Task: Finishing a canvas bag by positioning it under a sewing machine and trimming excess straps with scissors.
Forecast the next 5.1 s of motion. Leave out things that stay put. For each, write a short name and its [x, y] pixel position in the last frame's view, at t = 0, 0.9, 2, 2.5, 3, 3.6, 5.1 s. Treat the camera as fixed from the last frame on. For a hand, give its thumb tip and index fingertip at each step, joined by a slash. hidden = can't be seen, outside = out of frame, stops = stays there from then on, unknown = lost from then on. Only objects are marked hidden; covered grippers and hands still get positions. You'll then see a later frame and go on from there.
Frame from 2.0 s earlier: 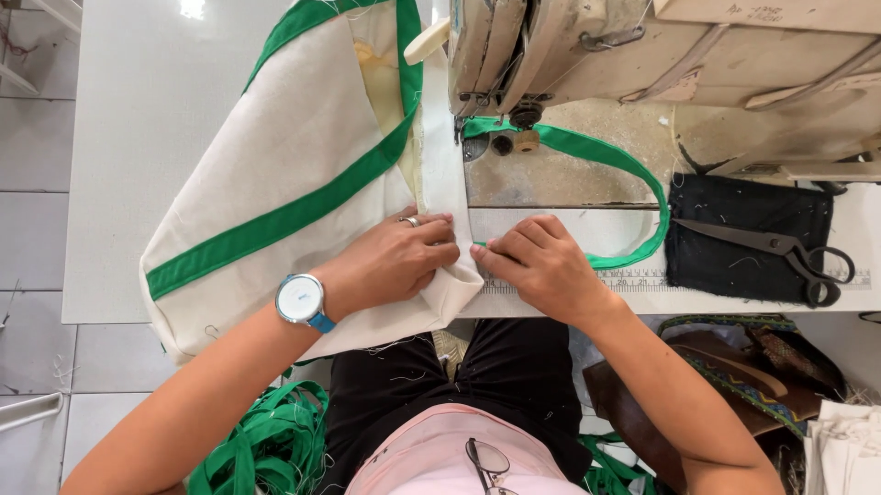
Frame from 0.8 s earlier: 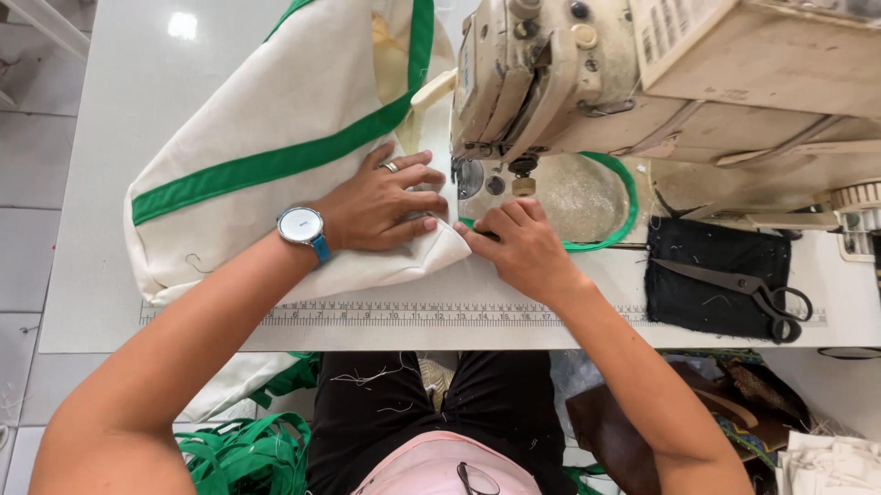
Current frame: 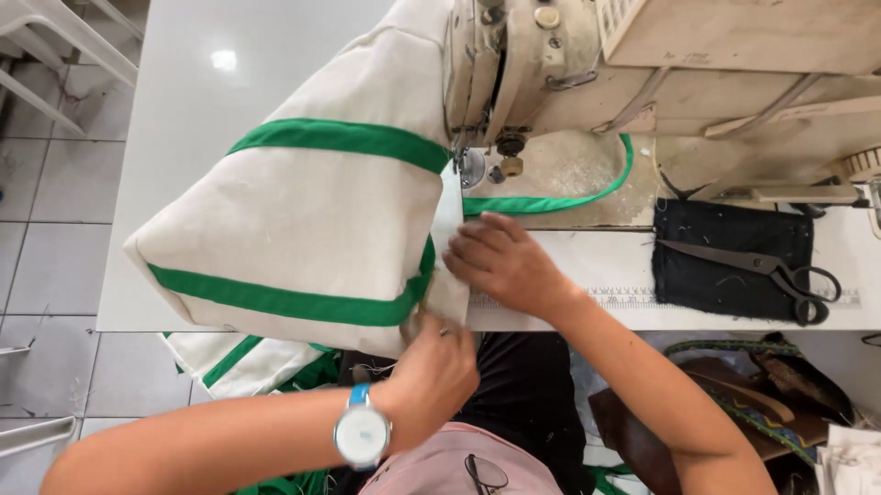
white canvas bag with green straps: [324, 213] [309, 177] [330, 216] [317, 167] [312, 165] [314, 156] [306, 118]
left hand: [446, 367]/[449, 361] [431, 238]/[454, 226] [498, 345]/[486, 338] [445, 243]/[447, 241] [444, 255]/[459, 235] [442, 220]/[444, 209] [429, 61]/[426, 62]
right hand: [455, 256]/[450, 252] [447, 272]/[440, 264] [458, 280]/[448, 274] [465, 269]/[437, 271] [460, 277]/[439, 275] [465, 241]/[444, 241] [467, 207]/[447, 204]

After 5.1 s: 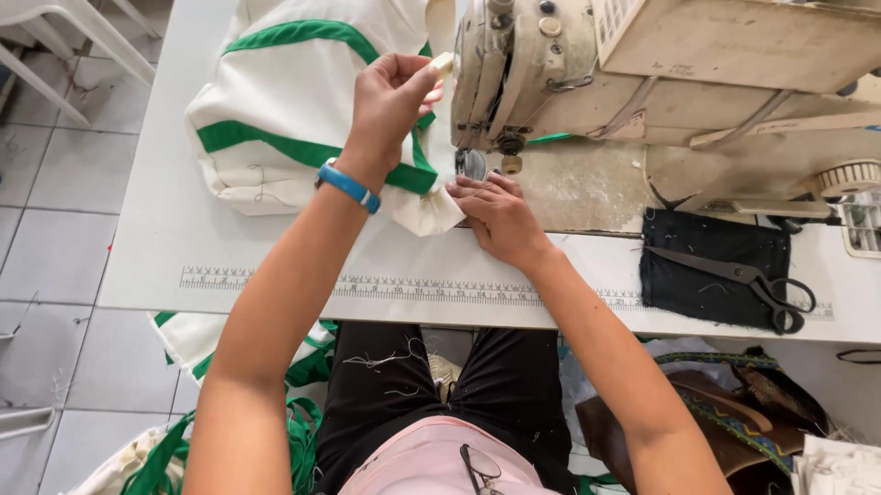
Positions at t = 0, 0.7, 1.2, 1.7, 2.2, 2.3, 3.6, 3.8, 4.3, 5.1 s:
white canvas bag with green straps: [317, 117] [330, 238] [306, 136] [303, 143] [292, 145] [278, 193] [275, 198] [271, 193] [264, 199] [280, 153]
left hand: [435, 70]/[432, 72] [446, 378]/[432, 392] [420, 223]/[432, 214] [450, 201]/[421, 188] [392, 251]/[380, 239] [373, 315]/[354, 316] [437, 224]/[437, 228] [432, 233]/[444, 225] [438, 241]/[437, 229] [416, 168]/[431, 166]
right hand: [464, 210]/[445, 205] [463, 225]/[458, 216] [452, 235]/[441, 216] [445, 262]/[444, 260] [446, 265]/[445, 265] [446, 267]/[445, 267] [453, 272]/[432, 260] [454, 271]/[437, 265] [446, 278]/[431, 270] [455, 216]/[431, 210]

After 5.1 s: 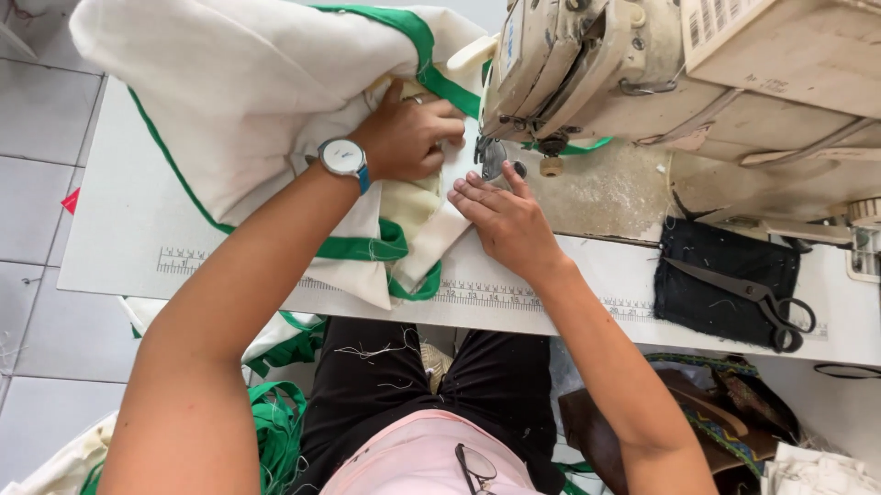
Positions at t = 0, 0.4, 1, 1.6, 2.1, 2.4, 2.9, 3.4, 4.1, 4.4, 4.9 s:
white canvas bag with green straps: [282, 117] [293, 111] [226, 178] [263, 252] [257, 246] [233, 227] [247, 216] [267, 220] [238, 216] [247, 232] [263, 212]
left hand: [435, 147]/[451, 146] [452, 64]/[465, 13] [329, 335]/[296, 342] [430, 277]/[418, 218] [417, 384]/[396, 371] [352, 191]/[330, 195] [480, 196]/[473, 194] [585, 380]/[581, 354] [476, 250]/[493, 203] [470, 256]/[487, 207] [460, 218]/[478, 183]
right hand: [476, 205]/[450, 197] [470, 213]/[452, 194] [467, 212]/[449, 197] [453, 267]/[439, 258] [452, 275]/[448, 256] [445, 289]/[443, 288] [461, 288]/[446, 284] [447, 299]/[436, 277] [461, 307]/[458, 293] [464, 305]/[464, 297] [471, 273]/[467, 267]

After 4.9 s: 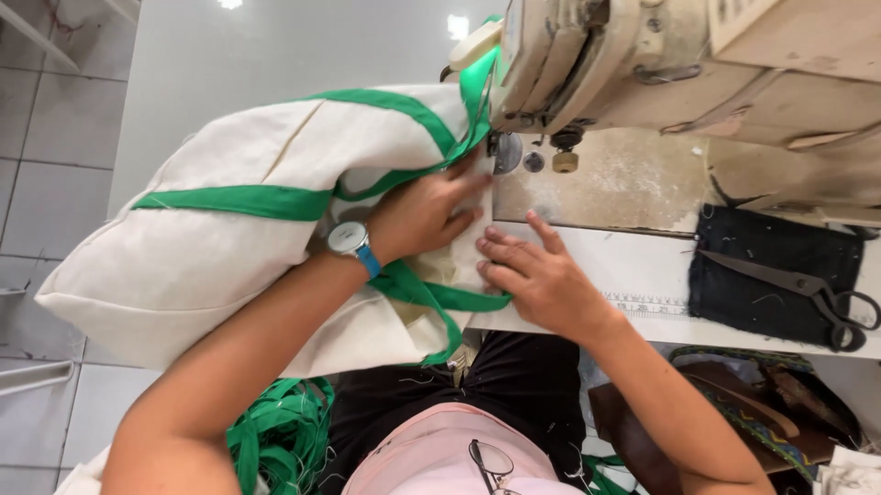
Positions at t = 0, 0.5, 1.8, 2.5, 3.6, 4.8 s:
white canvas bag with green straps: [275, 220] [295, 176] [295, 219] [308, 191] [336, 264] [331, 198]
left hand: [476, 217]/[494, 179] [470, 157]/[482, 92] [422, 205]/[425, 171] [442, 219]/[441, 217] [465, 187]/[486, 187] [470, 191]/[479, 192]
right hand: [486, 277]/[483, 271] [510, 226]/[486, 225] [521, 274]/[505, 267] [492, 246]/[489, 226] [499, 240]/[491, 233] [494, 229]/[484, 218]

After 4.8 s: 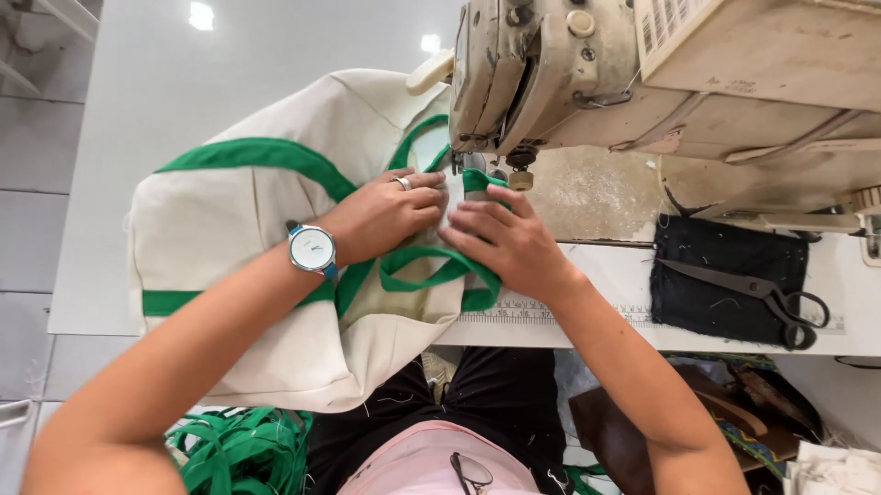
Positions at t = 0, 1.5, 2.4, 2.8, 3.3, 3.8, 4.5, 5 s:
white canvas bag with green straps: [289, 220] [279, 171] [339, 274] [335, 239] [306, 220] [318, 214] [294, 198] [298, 196]
left hand: [431, 206]/[439, 207] [420, 190]/[425, 178] [370, 391]/[365, 402] [379, 387]/[426, 291] [267, 262]/[266, 214] [313, 221]/[322, 203] [437, 246]/[453, 191] [439, 255]/[439, 190]
right hand: [453, 244]/[443, 233] [450, 230]/[447, 228] [645, 175]/[622, 154] [521, 277]/[490, 253] [492, 274]/[476, 256] [454, 286]/[462, 292] [448, 274]/[454, 270] [457, 273]/[451, 268]

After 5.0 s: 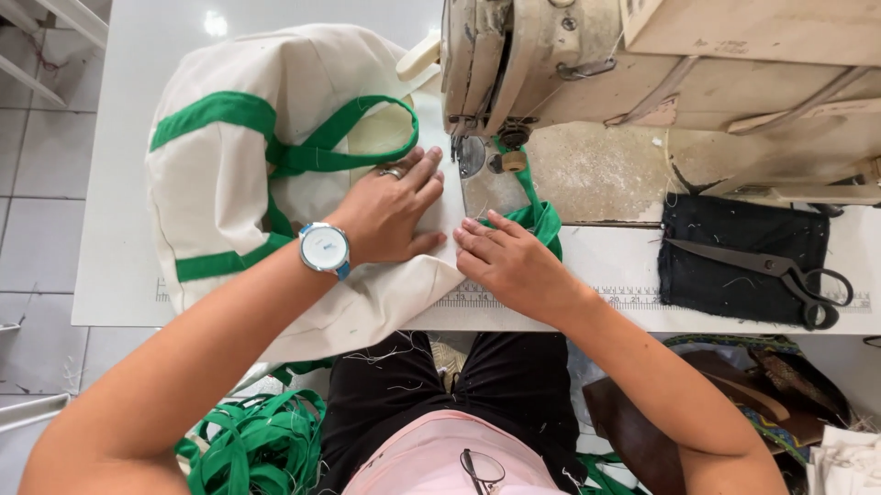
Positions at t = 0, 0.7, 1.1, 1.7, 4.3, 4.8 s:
white canvas bag with green straps: [303, 186] [298, 134] [294, 137] [296, 106] [140, 263] [199, 223]
left hand: [444, 241]/[442, 177] [443, 195]/[443, 180] [446, 215]/[456, 187] [436, 186]/[441, 167] [501, 465]/[519, 453] [386, 183]/[364, 151]
right hand: [459, 258]/[454, 253] [457, 208]/[453, 205] [461, 207]/[450, 199] [806, 190]/[791, 186] [797, 298]/[802, 262] [828, 319]/[830, 295]

